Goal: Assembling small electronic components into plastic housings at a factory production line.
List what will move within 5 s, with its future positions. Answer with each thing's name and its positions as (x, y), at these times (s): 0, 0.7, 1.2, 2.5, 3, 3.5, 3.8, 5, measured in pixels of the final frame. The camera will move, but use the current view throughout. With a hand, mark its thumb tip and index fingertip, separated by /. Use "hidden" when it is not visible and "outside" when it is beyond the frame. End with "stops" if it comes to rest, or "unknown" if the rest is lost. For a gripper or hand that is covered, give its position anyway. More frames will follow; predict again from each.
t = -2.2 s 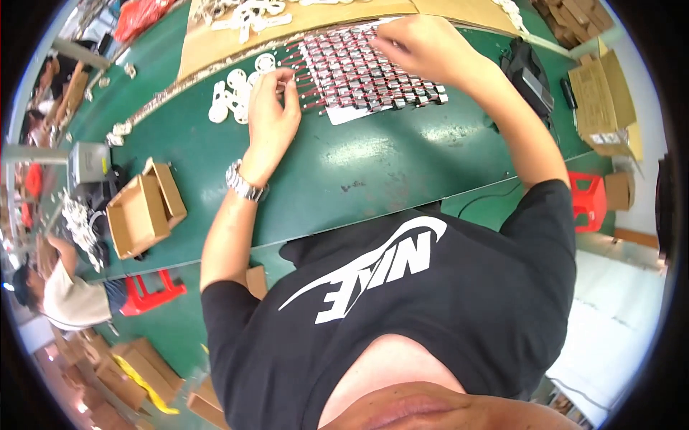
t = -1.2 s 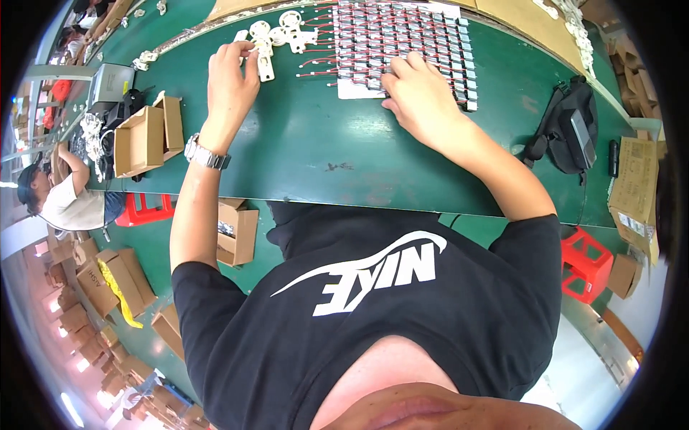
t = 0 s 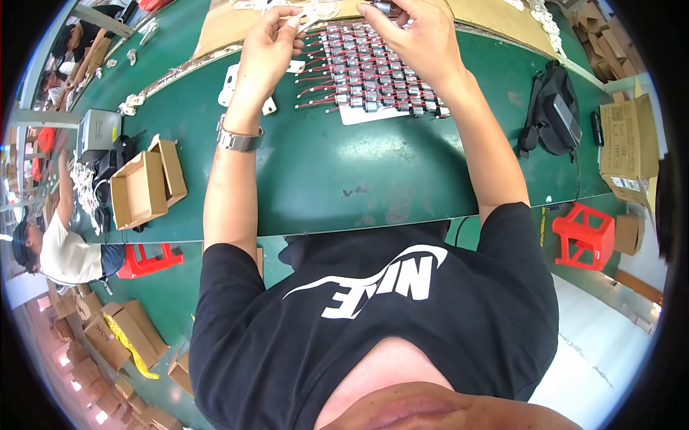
white plastic housing: (312, 13) (329, 11) (332, 20) (340, 34) (345, 48) (346, 45) (347, 45) (354, 43)
small motor with red and black wires: (382, 9) (376, 12) (372, 14) (358, 29) (359, 44) (356, 41) (355, 39) (362, 42)
left hand: (295, 21)/(299, 15) (310, 18)/(312, 10) (308, 24)/(313, 17) (330, 35)/(332, 28) (332, 44)/(330, 40) (327, 42)/(328, 40) (324, 41)/(327, 38) (332, 47)/(334, 43)
right hand: (369, 9)/outside (368, 28)/(363, 12) (362, 22)/(360, 1) (362, 37)/(364, 27) (373, 56)/(376, 52) (369, 45)/(360, 33) (368, 42)/(358, 31) (352, 41)/(345, 36)

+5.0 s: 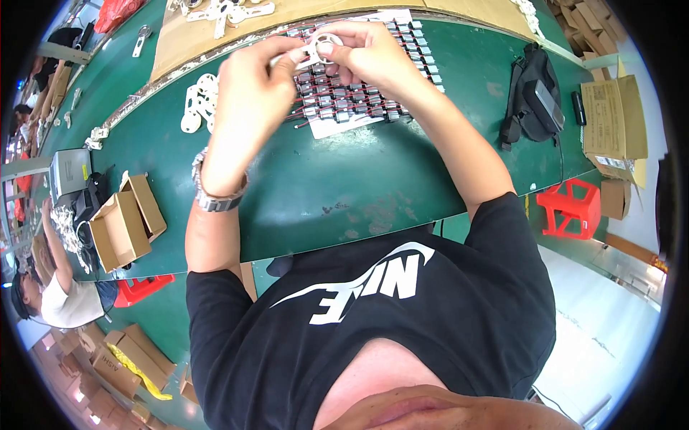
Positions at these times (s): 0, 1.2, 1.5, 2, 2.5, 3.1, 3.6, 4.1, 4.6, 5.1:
white plastic housing: hidden (251, 76) (246, 83) (223, 68) (246, 56) (250, 55) (279, 58) (299, 47) (304, 52) (309, 50)
small motor with red and black wires: hidden hidden hidden (313, 125) (314, 108) (319, 87) (347, 83) hidden hidden hidden
left hand: (293, 58)/(295, 52) outside (238, 85)/(241, 68) (240, 55)/(231, 56) (242, 31)/(250, 28) (242, 32)/(252, 30) (255, 32)/(268, 24) (268, 33)/(274, 36) (272, 34)/(279, 42) (291, 37)/(296, 46)
right hand: (315, 47)/(308, 42) (356, 35)/(347, 39) (338, 79)/(335, 74) (311, 124)/(301, 108) (317, 117)/(308, 105) (309, 70)/(318, 64) (311, 60)/(316, 61) (320, 46)/(323, 42) (329, 47)/(333, 46) (313, 51)/(330, 33)

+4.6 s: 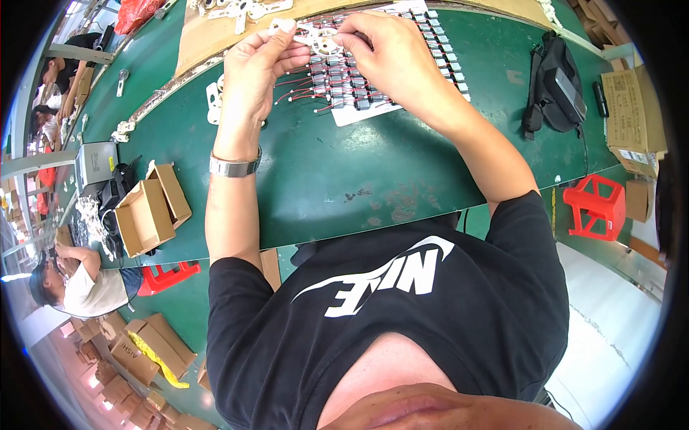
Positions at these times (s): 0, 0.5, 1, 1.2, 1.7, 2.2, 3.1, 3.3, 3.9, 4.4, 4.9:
white plastic housing: (314, 39) (318, 36) (304, 36) (294, 29) (292, 33) (308, 36) (310, 29) (316, 33) (315, 32) (240, 20) hidden
small motor with red and black wires: hidden hidden hidden (318, 57) (331, 42) (339, 39) (333, 31) (338, 35) (329, 32) hidden hidden
left hand: (288, 28)/(295, 35) (306, 29)/(312, 37) (277, 25)/(284, 28) (269, 20)/(274, 23) (279, 22)/(280, 25) (306, 31)/(302, 35) (288, 24)/(294, 25) (299, 28)/(304, 27) (281, 27)/(289, 27) (224, 8)/(225, 11) (269, 111)/(229, 121)
right hand: (343, 37)/(348, 36) (328, 41)/(344, 24) (333, 48)/(346, 21) (323, 74)/(333, 45) (327, 58)/(331, 45) (345, 51)/(345, 34) (332, 28)/(329, 20) (330, 37)/(317, 27) (324, 45)/(320, 31) (336, 34)/(323, 29) (324, 76)/(330, 73)

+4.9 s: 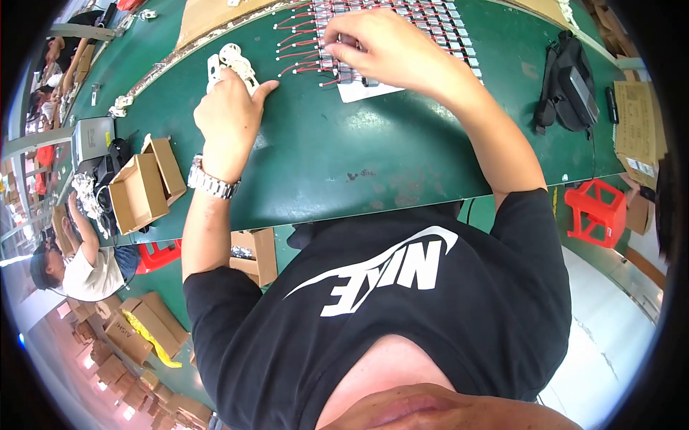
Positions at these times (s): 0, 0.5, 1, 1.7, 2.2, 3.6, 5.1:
white plastic housing: hidden (234, 78) (244, 65) (286, 27) (294, 31) (306, 46) (328, 38)
small motor with red and black wires: (370, 81) (372, 80) (376, 84) (350, 57) (323, 32) (323, 41) (338, 35)
left hand: (273, 83)/(231, 91) (243, 80)/(233, 80) (245, 76)/(234, 75) (267, 51)/(269, 23) (272, 54)/(279, 24) (298, 57)/(293, 37) (310, 55)/(315, 31)
right hand: (335, 49)/(341, 46) (379, 93)/(371, 76) (380, 92)/(372, 77) (346, 42)/(348, 33) (345, 49)/(345, 37) (339, 46)/(327, 31) (332, 36)/(319, 29)

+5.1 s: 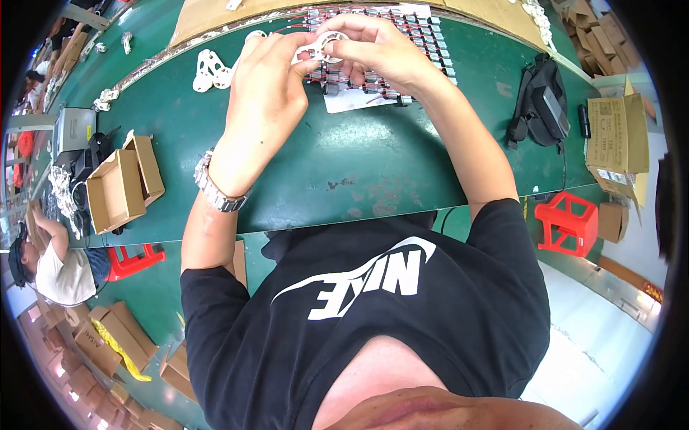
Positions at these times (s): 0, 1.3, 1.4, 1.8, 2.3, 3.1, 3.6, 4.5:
white plastic housing: (255, 41) (233, 27) (238, 15) (305, 1) (313, 7) (315, 26) (329, 36) (322, 34)
small motor with red and black wires: hidden (330, 85) (336, 66) (385, 5) (375, 16) (339, 22) (352, 34) (340, 34)
left hand: (302, 65)/(311, 42) (220, 47)/(220, 41) (220, 30)/(225, 17) (295, 17)/outside (299, 25)/outside (310, 39)/(306, 21) (311, 46)/(316, 27) (309, 47)/(309, 29)
right hand: (326, 48)/(312, 41) (334, 95)/(329, 78) (336, 79)/(333, 61) (380, 17)/outside (379, 29)/(374, 9) (339, 41)/(336, 20) (355, 48)/(349, 31) (359, 46)/(342, 26)

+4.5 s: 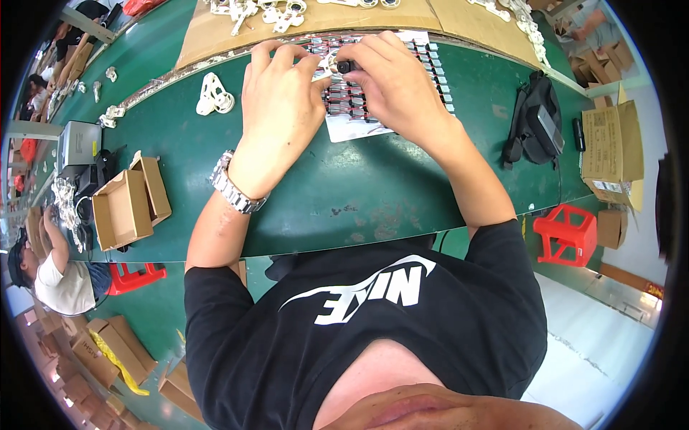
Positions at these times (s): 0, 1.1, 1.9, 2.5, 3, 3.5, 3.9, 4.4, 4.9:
white plastic housing: (327, 66) (336, 61) (355, 66) (350, 58) (346, 43) hidden hidden hidden hidden
small motor with red and black wires: (344, 67) (347, 57) (360, 62) (357, 57) (352, 40) hidden hidden hidden hidden
white plastic housing: (209, 95) (209, 95) (209, 95) (209, 95) (209, 95) (209, 95) (209, 100) (204, 83) (276, 51)
small motor with red and black wires: hidden hidden hidden hidden hidden (319, 107) (320, 109) (337, 74) (341, 80)
left hand: (315, 79)/(315, 60) (318, 73)/(323, 53) (333, 79)/(343, 59) (328, 75)/(334, 53) (319, 50)/(324, 30) (231, 37)/(221, 37) (223, 75)/(198, 89) (207, 64)/(196, 79) (262, 28)/(264, 36)
right hand: (362, 78)/(347, 59) (347, 69)/(345, 49) (352, 64)/(344, 51) (355, 61)/(342, 48) (348, 53)/(341, 43) (320, 119)/(321, 103) (316, 114)/(317, 98) (337, 73)/(328, 63) (337, 89)/(336, 75)

